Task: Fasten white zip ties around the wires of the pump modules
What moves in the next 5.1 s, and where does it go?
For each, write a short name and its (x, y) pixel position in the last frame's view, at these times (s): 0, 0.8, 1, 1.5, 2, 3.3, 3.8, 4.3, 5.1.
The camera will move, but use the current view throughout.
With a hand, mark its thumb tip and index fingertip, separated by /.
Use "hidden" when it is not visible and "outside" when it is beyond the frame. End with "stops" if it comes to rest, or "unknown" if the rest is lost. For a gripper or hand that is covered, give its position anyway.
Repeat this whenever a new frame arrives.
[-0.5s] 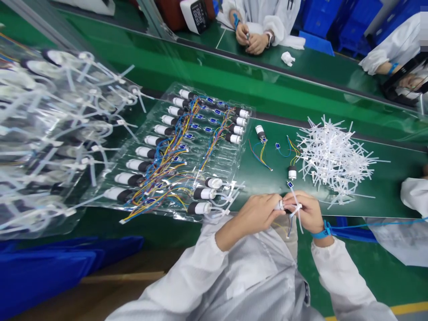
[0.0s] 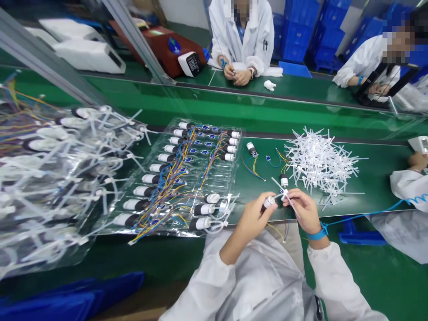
black and white pump module with white tie: (270, 202) (258, 198) (257, 199) (260, 202) (258, 205) (257, 205) (257, 205) (257, 208) (254, 205)
left hand: (273, 204)/(275, 198) (265, 196)/(266, 190) (266, 196)/(267, 192) (271, 198)/(270, 198) (273, 203)/(271, 198) (267, 201)/(269, 204) (268, 204)/(270, 206) (269, 205)/(269, 208) (267, 203)/(266, 204)
right hand: (288, 200)/(286, 199) (282, 196)/(282, 193) (284, 196)/(282, 186) (288, 199)/(280, 195) (274, 204)/(267, 202) (275, 205)/(274, 200) (275, 206)/(273, 202) (274, 207)/(274, 207) (273, 204)/(270, 202)

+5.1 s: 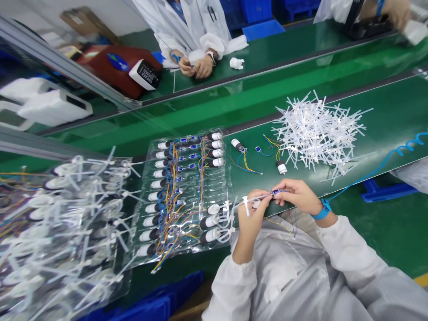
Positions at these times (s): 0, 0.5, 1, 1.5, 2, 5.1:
black and white pump module with white tie: (255, 202) (257, 204) (255, 205) (253, 205) (256, 204) (112, 238)
left hand: (269, 196)/(269, 196) (271, 196)/(273, 199) (270, 196)/(270, 197) (268, 196)/(268, 198) (270, 196)/(273, 199) (145, 229)/(166, 208)
right hand: (274, 197)/(272, 194) (274, 198)/(272, 194) (272, 192)/(275, 200) (273, 201)/(273, 199) (273, 197)/(275, 200) (282, 192)/(277, 188)

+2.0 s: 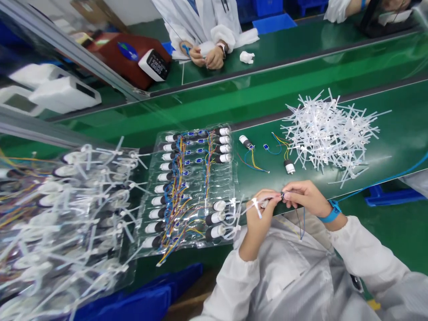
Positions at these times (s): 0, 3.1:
black and white pump module with white tie: (263, 203) (125, 233)
left hand: (277, 196)/(280, 199) (158, 225)/(180, 204)
right hand: (281, 197)/(282, 200) (292, 192)/(285, 188)

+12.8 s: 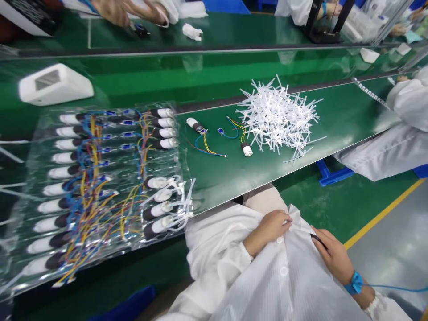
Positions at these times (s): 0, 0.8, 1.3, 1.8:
black smartphone: (318, 241) hidden hidden (248, 212)
left hand: (290, 224)/(294, 224) (292, 217)/(293, 212) (257, 194)/(265, 185) (230, 185)/(243, 189)

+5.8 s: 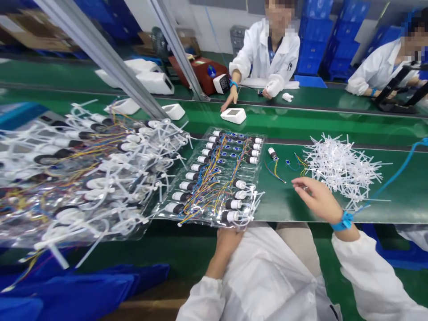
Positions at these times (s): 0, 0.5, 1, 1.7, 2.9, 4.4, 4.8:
black and white wired pump module: (303, 186) (303, 191) (307, 190) (318, 193) (306, 191) (291, 188) (290, 188)
right hand: (298, 189)/(292, 185) (299, 192)/(300, 191) (305, 191)/(307, 176) (317, 195)/(317, 196) (305, 193)/(307, 174) (313, 186)/(307, 180) (314, 188)/(308, 183)

